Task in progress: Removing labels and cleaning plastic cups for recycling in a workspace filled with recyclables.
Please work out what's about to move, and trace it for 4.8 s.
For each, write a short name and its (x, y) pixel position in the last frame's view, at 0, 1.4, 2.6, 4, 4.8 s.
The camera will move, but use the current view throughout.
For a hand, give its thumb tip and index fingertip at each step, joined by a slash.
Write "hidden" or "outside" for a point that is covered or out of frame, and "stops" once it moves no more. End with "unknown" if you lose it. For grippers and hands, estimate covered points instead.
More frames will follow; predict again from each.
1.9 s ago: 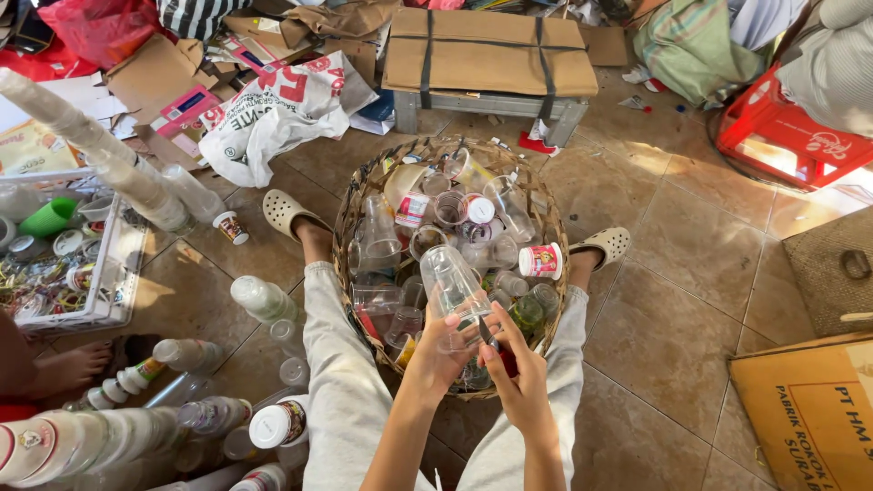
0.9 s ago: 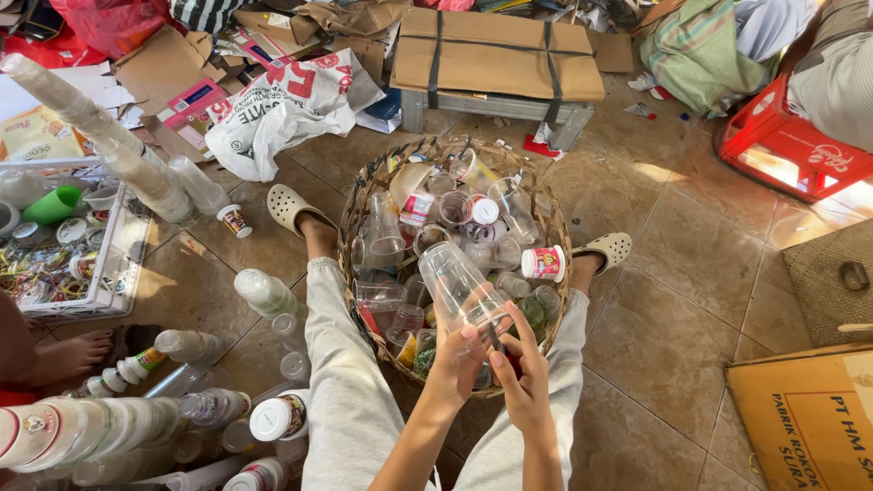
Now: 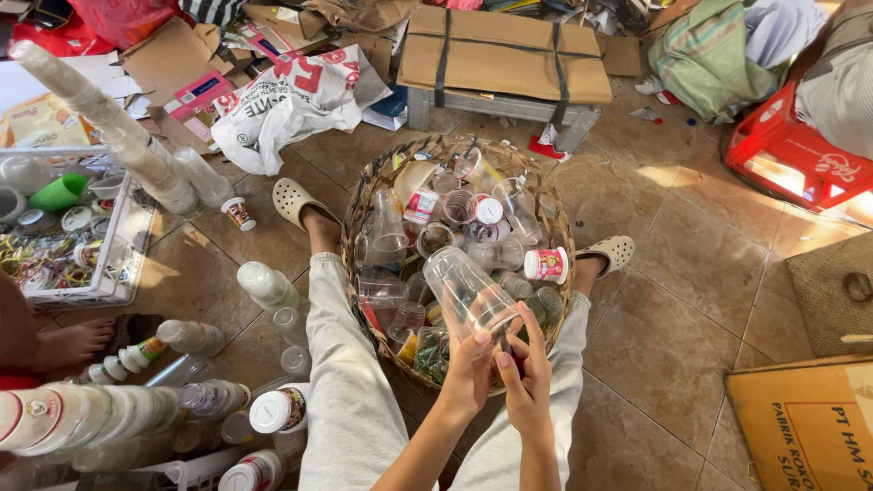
red-handled knife: (514, 359) (520, 362) (511, 361) (520, 354) (539, 354)
left hand: (485, 339)/(451, 281) (497, 340)/(452, 277) (476, 335)/(489, 286) (484, 339)/(486, 290) (489, 345)/(454, 285)
right hand: (499, 355)/(521, 306) (510, 354)/(521, 335) (492, 356)/(502, 336) (502, 343)/(514, 324) (524, 341)/(535, 325)

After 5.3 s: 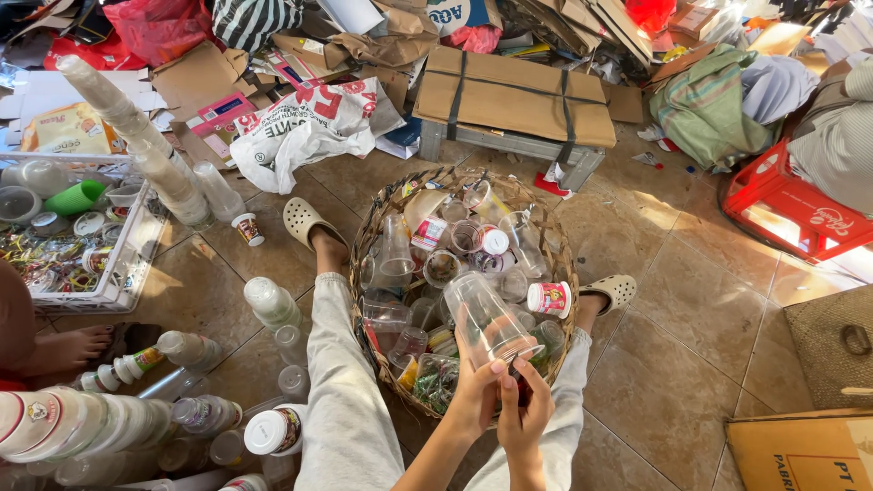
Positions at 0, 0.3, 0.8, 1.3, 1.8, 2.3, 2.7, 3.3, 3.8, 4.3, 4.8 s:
clear plastic cup: (487, 322) (483, 323) (481, 323) (477, 322) (470, 320) (467, 323) (464, 321) (459, 320) (447, 315) (437, 319) (420, 314)
red-handled knife: (521, 385) (517, 380) (527, 377) (523, 375) (505, 375) (503, 372) (500, 371) (499, 369) (479, 377) (476, 379) (478, 368)
left hand: (503, 367)/(466, 304) (501, 359)/(454, 311) (494, 363)/(458, 309) (492, 362)/(455, 308) (490, 355)/(449, 308) (487, 353)/(444, 313) (482, 351)/(441, 311) (478, 353)/(438, 308) (471, 348)/(421, 309) (464, 352)/(411, 310) (453, 349)/(394, 307)
right hand: (508, 380)/(518, 365) (505, 369)/(516, 353) (517, 360)/(531, 340) (508, 361)/(510, 347) (494, 362)/(499, 348) (492, 363)/(493, 350) (488, 361)/(489, 351) (487, 360)/(487, 354) (476, 354)/(475, 341) (479, 357)/(478, 344) (485, 345)/(491, 322)

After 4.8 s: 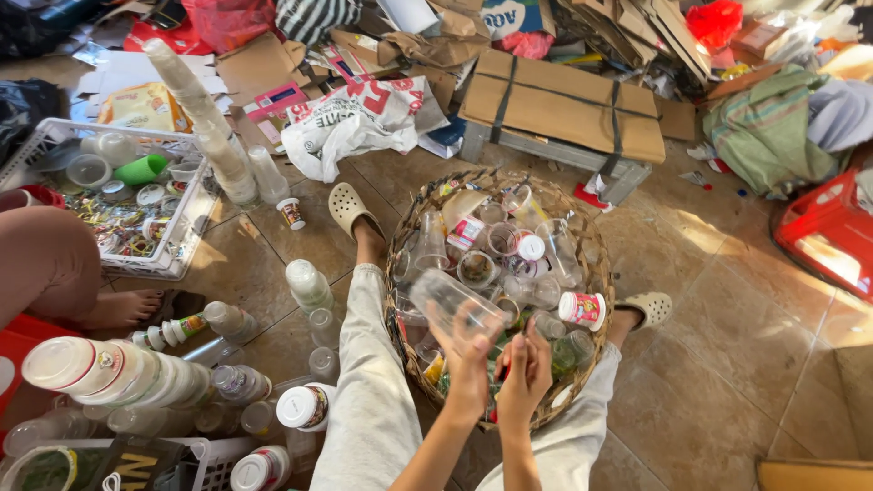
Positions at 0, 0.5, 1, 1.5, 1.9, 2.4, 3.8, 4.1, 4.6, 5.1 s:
clear plastic cup: (456, 306) (391, 294) (397, 291) (467, 304) (489, 302) (485, 299) (500, 315) (497, 316) (497, 316) (470, 309)
red-handled knife: (507, 364) (537, 398) (542, 392) (545, 384) (548, 391) (542, 385) (557, 395) (551, 395) (553, 393) (628, 397)
left hand: (486, 342)/(429, 297) (409, 313)/(374, 290) (404, 309)/(380, 281) (475, 322)/(443, 299) (479, 315)/(501, 297) (464, 307)/(502, 292) (484, 317)/(518, 318) (476, 312)/(517, 316) (477, 314)/(515, 316) (454, 307)/(477, 295)
right hand: (517, 342)/(524, 320) (542, 342)/(518, 333) (520, 368)/(516, 360) (523, 367)/(532, 358) (558, 361)/(570, 337) (517, 372)/(527, 377) (533, 378)/(541, 381) (528, 373)/(536, 378) (529, 371)/(538, 370) (616, 373)/(620, 371)

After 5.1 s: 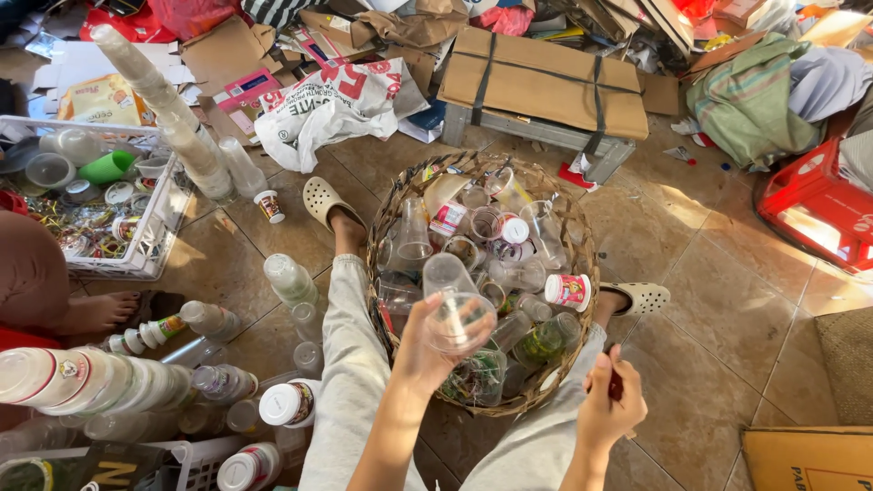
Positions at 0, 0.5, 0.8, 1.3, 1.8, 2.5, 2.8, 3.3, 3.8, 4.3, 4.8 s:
clear plastic cup: (454, 301) (448, 292) (464, 296) (465, 296) (464, 299) (463, 318) (459, 321) (457, 319) (466, 322) (465, 313) (490, 343)
red-handled knife: (614, 383) (519, 385) (523, 386) (516, 397) (528, 395) (527, 395) (527, 395) (520, 388) (532, 391) (527, 387) (522, 388)
left hand: (438, 301)/(462, 287) (418, 297)/(460, 277) (436, 319)/(484, 289) (450, 336)/(458, 273) (451, 350)/(462, 272) (436, 306)/(469, 287) (439, 315)/(463, 288) (440, 309)/(462, 290) (449, 308)/(476, 298) (461, 321)/(464, 274) (498, 370)/(486, 276)
right hand: (602, 360)/(606, 357) (492, 377)/(504, 375) (496, 375)/(506, 372) (487, 393)/(500, 391) (499, 386)/(513, 384) (500, 381)/(511, 379) (499, 382)/(509, 378) (495, 372)/(505, 374) (508, 376)/(517, 378) (502, 380)/(511, 374) (505, 381)/(503, 362)

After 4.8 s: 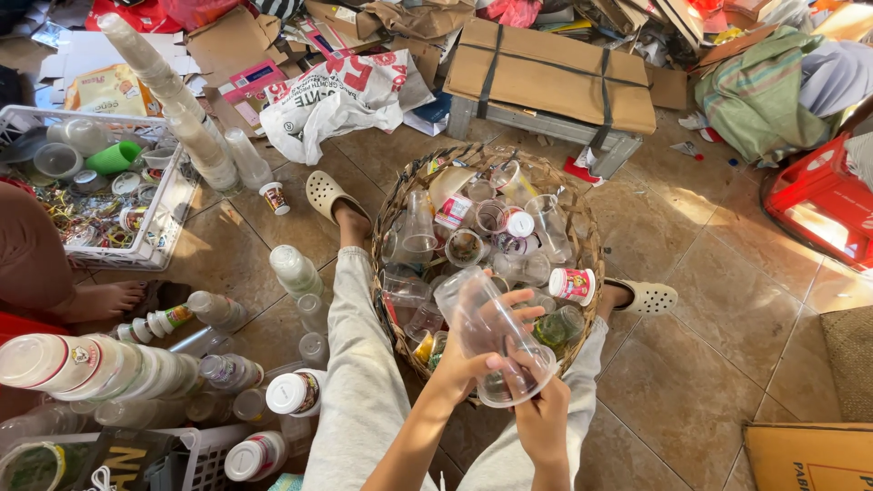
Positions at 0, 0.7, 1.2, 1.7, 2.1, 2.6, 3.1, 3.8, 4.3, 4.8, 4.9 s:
clear plastic cup: (492, 336) (468, 333) (459, 332) (436, 328) (445, 308) (455, 306) (455, 304) (466, 302) (450, 300) (451, 309) (455, 310)
red-handled knife: (525, 382) (504, 381) (492, 376) (484, 384) (498, 384) (508, 386) (502, 385) (512, 376) (562, 388) (504, 398) (507, 399)
left hand: (500, 363)/(489, 269) (461, 371)/(463, 270) (454, 362)/(453, 275) (429, 355)/(424, 273) (398, 299)/(460, 291) (427, 296)/(449, 274) (427, 297)/(466, 277) (447, 298)/(478, 285) (418, 293)/(459, 287) (429, 308)/(461, 286) (435, 309)/(464, 287)
right hand: (508, 374)/(506, 355) (497, 375)/(487, 357) (476, 376)/(473, 367) (458, 377)/(456, 361) (474, 376)/(482, 370) (481, 378)/(497, 377) (475, 380)/(483, 380) (505, 365)/(513, 363) (543, 374)/(551, 370) (477, 388)/(486, 385) (479, 387)/(489, 384)

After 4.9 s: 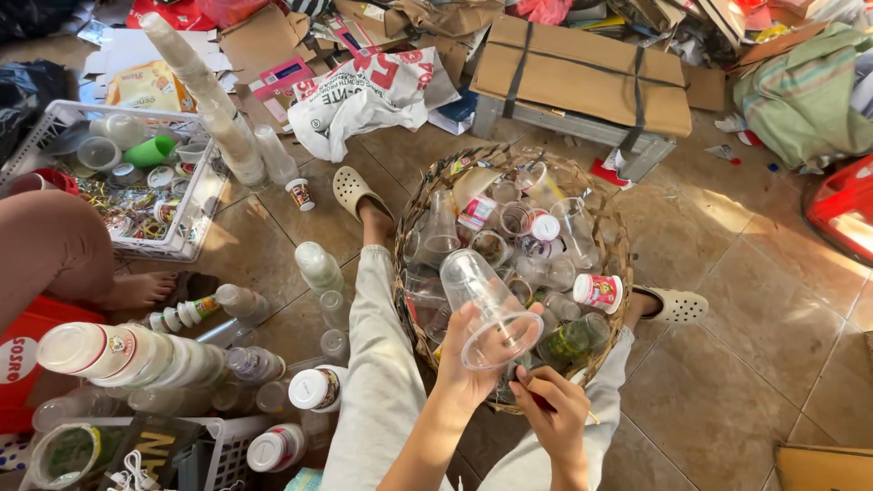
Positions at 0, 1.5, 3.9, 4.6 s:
clear plastic cup: (487, 307) (375, 207) (404, 213) (560, 328)
red-handled knife: (539, 398) (606, 344) (621, 453) (605, 407)
left hand: (470, 304)/(498, 284) (398, 304)/(402, 290) (415, 250)/(424, 221) (547, 368)/(562, 358)
right hand: (511, 385)/(521, 382) (680, 342)/(663, 346) (637, 432)/(620, 447) (611, 362)/(632, 356)

